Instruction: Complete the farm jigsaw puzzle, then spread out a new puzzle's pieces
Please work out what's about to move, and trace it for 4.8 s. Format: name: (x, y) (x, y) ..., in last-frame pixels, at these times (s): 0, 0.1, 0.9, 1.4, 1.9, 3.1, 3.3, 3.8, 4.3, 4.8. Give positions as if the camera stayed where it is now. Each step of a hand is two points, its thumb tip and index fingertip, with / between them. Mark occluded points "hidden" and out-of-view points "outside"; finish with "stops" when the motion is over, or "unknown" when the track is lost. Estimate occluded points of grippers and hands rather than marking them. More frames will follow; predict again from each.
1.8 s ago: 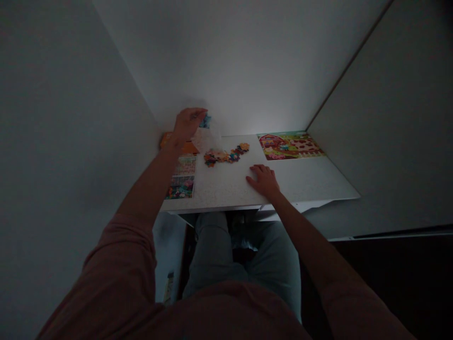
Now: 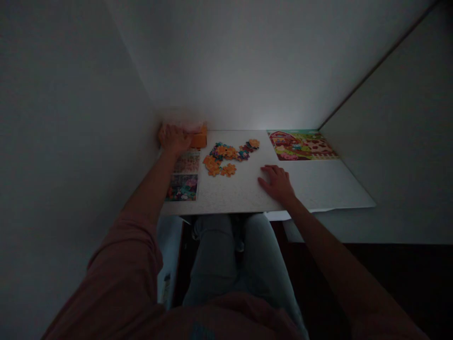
pink jigsaw piece: hidden hidden (236, 164) (236, 164) (246, 184) (245, 180) (249, 185) stops
teal jigsaw piece: hidden hidden hidden (233, 156) (243, 171) (243, 173) (244, 174) (244, 171) (249, 177) (249, 177)
navy and red jigsaw piece: hidden hidden hidden hidden hidden (250, 146) (251, 146) (260, 138) (266, 133) (262, 137)
left hand: (195, 130)/(185, 130) (193, 130)/(182, 130) (223, 157)/(228, 153) (240, 163)/(237, 154) (246, 190)/(244, 178) (244, 181)/(242, 173) (247, 184)/(252, 181) (246, 176)/(242, 178) (240, 174)/(240, 171) (232, 176)/(230, 170)
right hand: (259, 179)/(256, 169) (259, 178)/(256, 170) (252, 150)/(250, 141) (253, 143)/(254, 142) (251, 148)/(254, 145) (255, 151)/(254, 145) (249, 152)/(251, 146) (260, 144)/(263, 139) (263, 141)/(264, 135) (250, 153)/(246, 146)

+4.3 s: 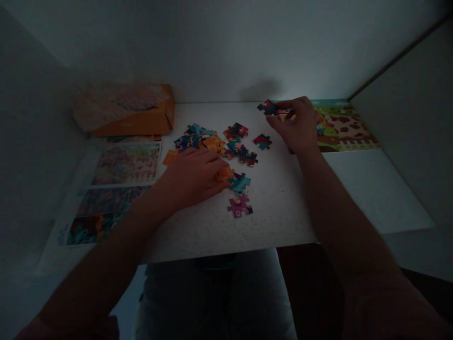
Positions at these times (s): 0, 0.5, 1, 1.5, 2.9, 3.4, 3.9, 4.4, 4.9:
pile of jigsaw pieces: (207, 142) (206, 143) (206, 142) (205, 145) (205, 145) (200, 148) stops
navy and red jigsaw piece: (269, 108) (263, 116) (256, 127) stops
dark blue corner jigsaw piece: hidden hidden hidden (213, 147) (213, 147) (208, 150) (213, 150) (233, 138) (236, 139)
teal leaf-patterned jigsaw piece: hidden hidden hidden hidden hidden (173, 161) (173, 169) (201, 174) (202, 188)
left hand: (224, 182)/(226, 175) (214, 182)/(211, 173) (206, 174)/(204, 173) (190, 177)/(186, 164) (204, 173)/(198, 157) (179, 166)/(171, 158) (177, 167)/(167, 164) (206, 180)/(200, 168) (192, 186)/(193, 168)
right hand: (264, 122)/(265, 112) (243, 141)/(237, 131) (229, 163)/(222, 152) (227, 176)/(221, 165) (222, 178)/(222, 164) (215, 166)/(209, 152) (224, 152)/(219, 148) (233, 132)/(233, 118) (239, 128)/(240, 120)

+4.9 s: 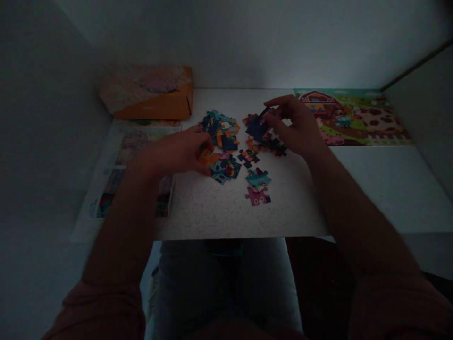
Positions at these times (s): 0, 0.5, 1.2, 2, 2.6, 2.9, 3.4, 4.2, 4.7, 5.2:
teal jigsaw piece: (258, 178) (258, 178) (258, 178) (258, 178) (258, 178) (258, 178) (272, 196) (290, 208) stops
dark blue corner jigsaw piece: (258, 127) (264, 120) (260, 136) (267, 149) (266, 152) (269, 165) (276, 171) hidden hidden hidden
teal leaf-patterned jigsaw piece: (220, 173) (220, 173) (220, 173) (220, 173) (238, 192) (238, 193) (238, 193) (238, 193) (238, 193) hidden
left hand: (210, 171)/(210, 155) (214, 140)/(213, 137) (232, 154)/(229, 142) (240, 167)/(241, 154) (239, 186)/(243, 156) (237, 174)/(237, 146) (232, 184)/(238, 165) (241, 211)/(251, 181) (243, 204)/(240, 172) (263, 190)/(239, 159)
right hand: (262, 115)/(261, 107) (270, 110)/(270, 102) (256, 121)/(262, 117) (262, 118)/(265, 112) (250, 145)/(253, 128) (248, 162)/(247, 130) (261, 173)/(253, 154) (264, 182)/(264, 162) (270, 176)/(265, 161) (277, 170)/(272, 158)

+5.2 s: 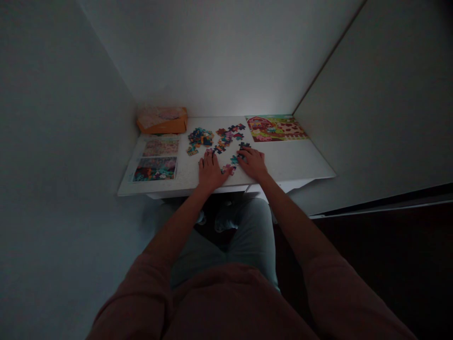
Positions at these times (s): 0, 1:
pink jigsaw piece: (229, 170) (217, 169)
left hand: (230, 167)/(216, 153) (216, 168)/(214, 155)

